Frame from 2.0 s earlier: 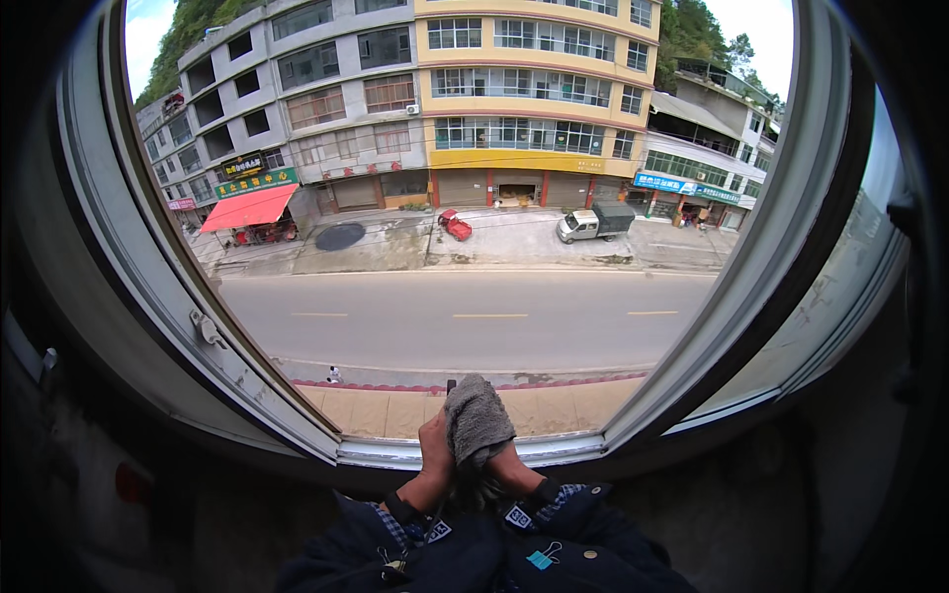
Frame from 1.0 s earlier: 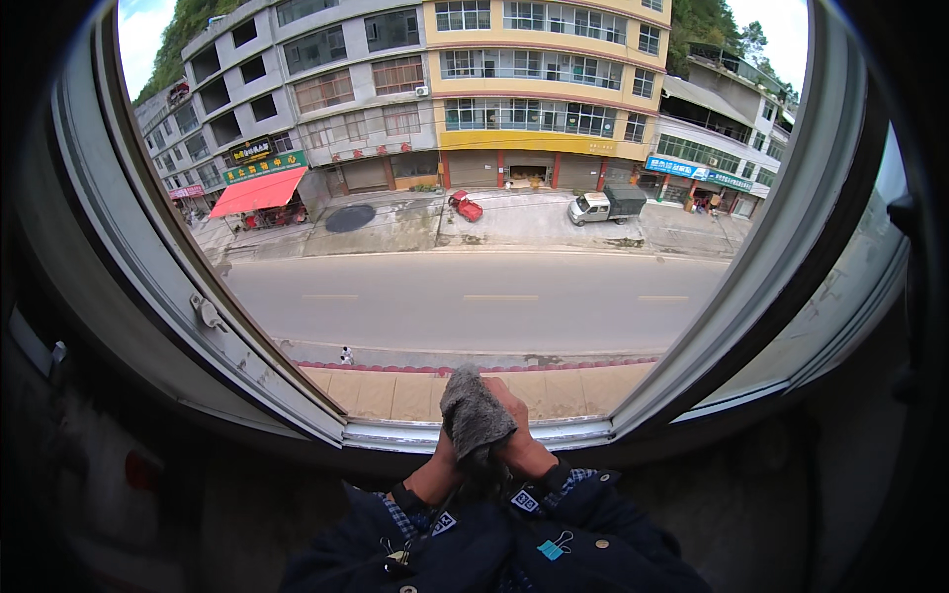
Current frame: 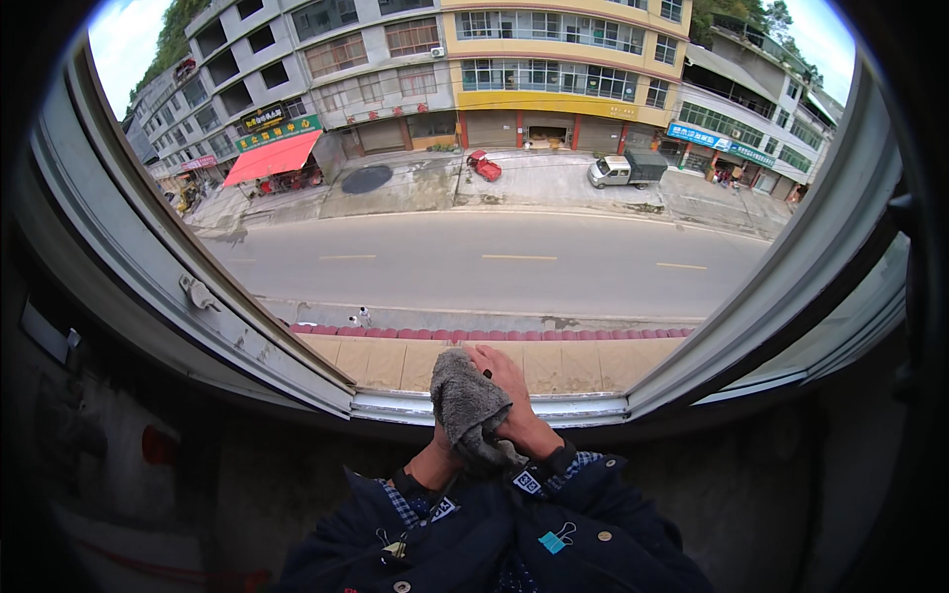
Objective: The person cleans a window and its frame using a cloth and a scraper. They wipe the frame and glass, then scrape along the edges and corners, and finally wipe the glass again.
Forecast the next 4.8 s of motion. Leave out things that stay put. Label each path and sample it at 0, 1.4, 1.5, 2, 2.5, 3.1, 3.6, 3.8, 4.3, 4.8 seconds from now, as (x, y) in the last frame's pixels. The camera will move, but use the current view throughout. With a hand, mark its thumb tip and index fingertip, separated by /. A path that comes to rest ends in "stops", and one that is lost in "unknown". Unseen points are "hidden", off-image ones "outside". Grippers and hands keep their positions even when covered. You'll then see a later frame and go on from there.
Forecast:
gray cleaning cloth: (469, 403) (425, 376) (419, 377) (387, 397) (394, 415) (388, 406) (394, 373) (380, 384) (367, 413) (370, 402)
yellow-handled scraper: hidden hidden hidden (363, 366) (357, 387) (342, 397) (348, 424) (351, 423) hidden hidden
small thin brush: hidden (387, 358) (383, 358) (367, 361) (367, 380) (357, 393) (348, 403) hidden hidden hidden
left hand: (461, 391)/(485, 379) (409, 376)/(419, 364) (402, 378)/(414, 364) (368, 392)/(392, 377) (377, 411)/(400, 397) (377, 440)/(370, 417) (353, 419)/(363, 421) (377, 426)/(377, 419) (399, 449)/(374, 430) (376, 450)/(363, 438)
right hand: (462, 390)/(468, 347) (424, 417)/(440, 378) (423, 413)/(437, 378) (415, 415)/(395, 397) (420, 423)/(394, 411) (414, 421)/(395, 413) (399, 372)/(385, 369) (385, 390)/(374, 391) (372, 427)/(358, 424) (376, 413)/(364, 412)

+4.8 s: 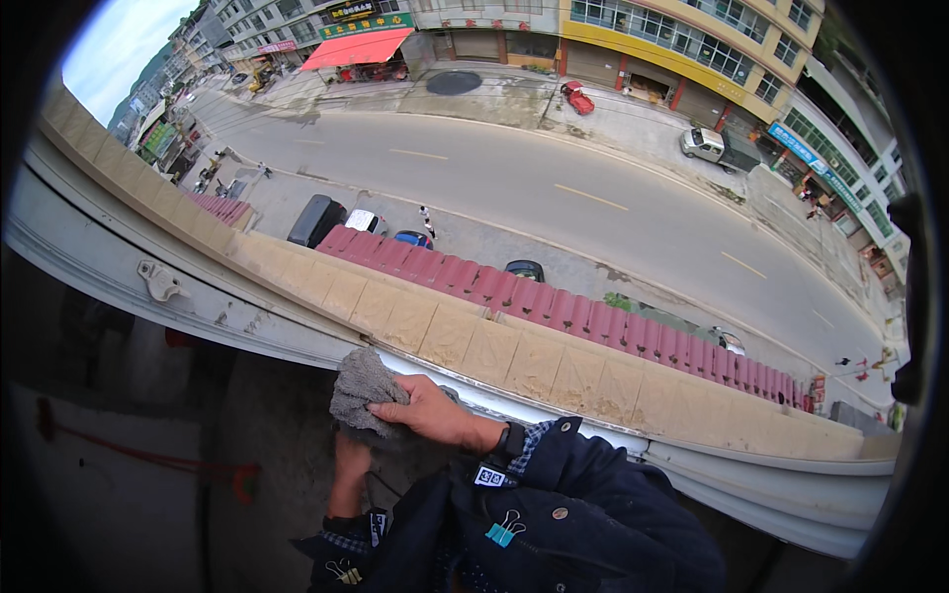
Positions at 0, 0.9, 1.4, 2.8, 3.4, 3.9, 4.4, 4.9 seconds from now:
gray cleaning cloth: (368, 393) (377, 331) (398, 181) hidden hidden hidden hidden hidden
yellow-handled scraper: hidden (203, 402) (204, 327) hidden hidden hidden hidden hidden
small thin brush: hidden (192, 389) (213, 305) (255, 157) (238, 171) (259, 168) (288, 167) (296, 177)
left hand: (372, 420)/(363, 400) (220, 393)/(234, 404) (181, 309)/(168, 327) (221, 172)/(221, 166) (205, 188)/(204, 172) (224, 182)/(219, 174) (250, 165)/(243, 151) (258, 147)/(242, 129)
right hand: (371, 410)/(359, 401) (380, 337)/(368, 325) (413, 149)/(401, 141) unknown

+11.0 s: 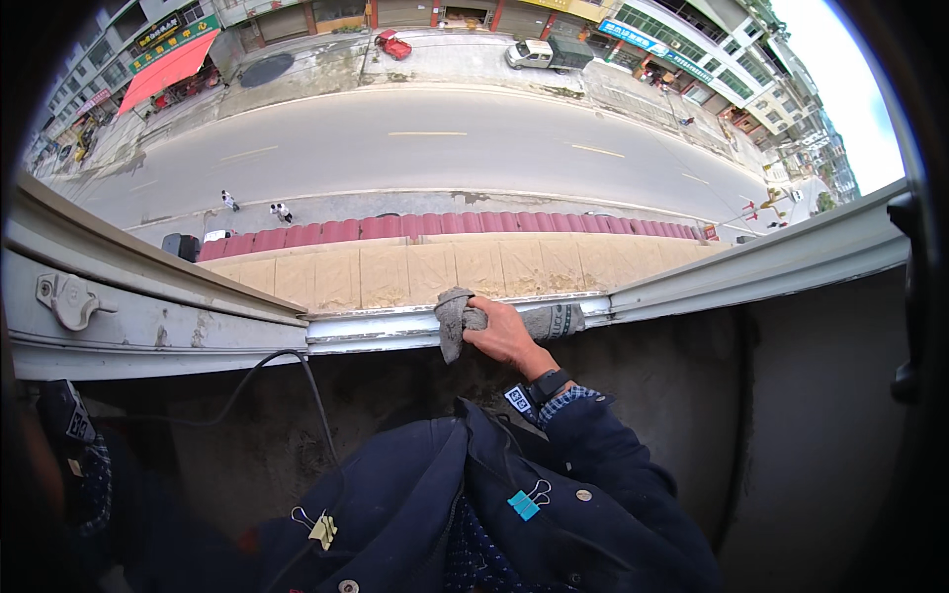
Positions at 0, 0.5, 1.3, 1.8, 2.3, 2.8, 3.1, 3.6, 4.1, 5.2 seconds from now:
gray cleaning cloth: (463, 319) (425, 331) (244, 320) hidden hidden hidden hidden hidden hidden (33, 198)
yellow-handled scraper: hidden hidden hidden (120, 485) (139, 463) (115, 410) (123, 409) (127, 419) hidden (183, 427)
small thin brush: hidden hidden hidden (104, 455) (124, 435) (100, 381) (109, 382) (112, 394) (131, 380) (168, 402)
right hand: (461, 333)/(463, 308) (350, 349)/(351, 333) (254, 309)/(240, 278) unknown

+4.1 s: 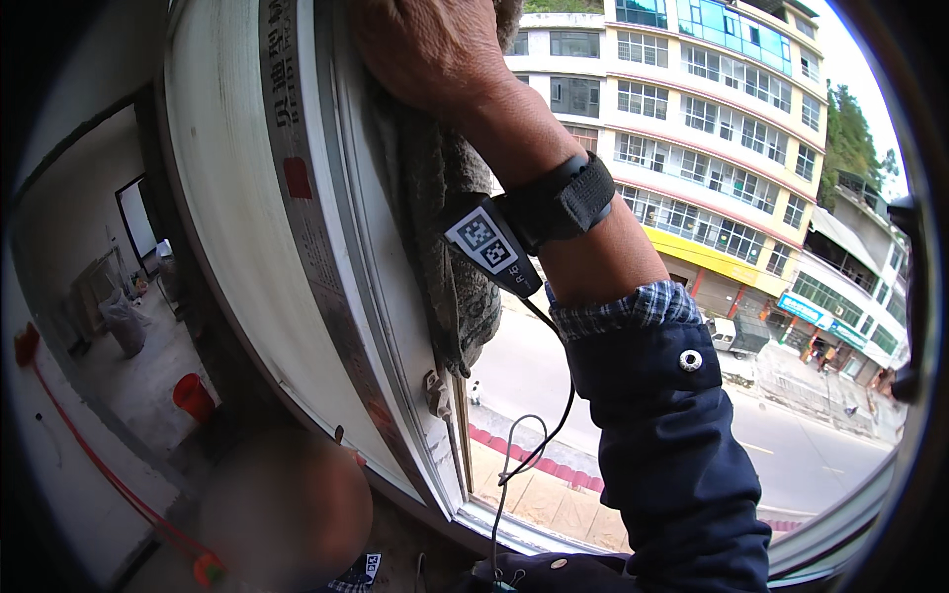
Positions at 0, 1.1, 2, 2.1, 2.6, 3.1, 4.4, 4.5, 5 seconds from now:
gray cleaning cloth: (452, 252) (460, 328) (414, 429) (429, 438) (459, 498) (482, 535) hidden hidden (487, 527)
yellow-handled scraper: hidden (360, 493) (342, 501) (338, 504) (370, 497) (416, 501) (462, 511) (462, 512) (424, 509)
small thin brush: (338, 434) (370, 474) (376, 477) (376, 477) (379, 478) (429, 489) (475, 488) (475, 487) (487, 477)
left hand: (344, 454)/(355, 464) (379, 490)/(392, 497) (359, 497)/(378, 506) (355, 498)/(375, 507) (391, 493)/(406, 507) (433, 500)/(443, 530) (462, 517)/(479, 527) (459, 518)/(478, 527) (434, 519)/(447, 520)
right hand: outside (425, 384)/(417, 329) (380, 450)/(361, 422) (395, 462)/(373, 435) (459, 498)/(446, 483) (478, 527)/(485, 516) (463, 499)/(471, 518) (464, 499)/(472, 520) (477, 483)/(474, 502)

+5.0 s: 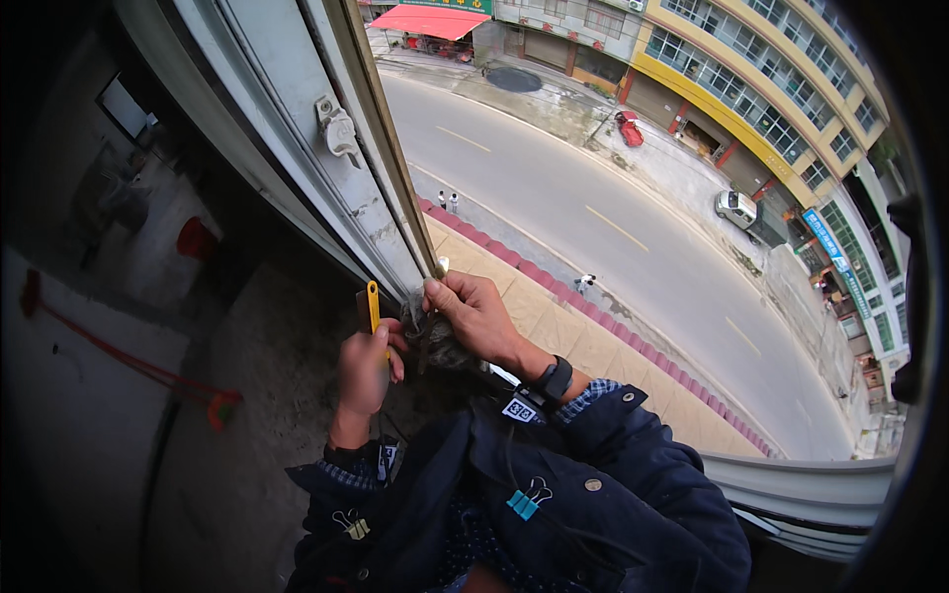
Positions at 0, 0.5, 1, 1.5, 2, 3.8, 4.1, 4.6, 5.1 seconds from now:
gray cleaning cloth: (436, 344) (430, 370) (409, 377) (389, 426) (364, 471) (340, 463) (346, 462) (337, 464) (289, 482)
yellow-handled scraper: (374, 316) (417, 315) (323, 344) (267, 426) (277, 481) hidden hidden (298, 493) (247, 485)
small thin brush: (437, 277) (458, 320) (478, 360) (479, 323) (408, 370) (420, 401) (420, 401) (420, 401) hidden
black and yellow screwdriver: hidden hidden hidden hidden hidden (408, 367) (411, 366) (356, 402) (356, 476)
left hand: (383, 328)/(400, 331) (397, 334)/(429, 331) (340, 389)/(349, 359) (304, 453)/(298, 424) (331, 505)/(308, 487) (310, 480)/(310, 482) (314, 475)/(316, 476) (313, 496)/(311, 496) (281, 503)/(260, 494)
right hand: (427, 285)/(425, 310) (412, 342)/(425, 351) (473, 314)/(470, 342) (476, 326)/(463, 344) (409, 378)/(408, 394) (413, 385)/(421, 379) (415, 382)/(424, 377) (372, 420)/(368, 421) (390, 487)/(389, 478)

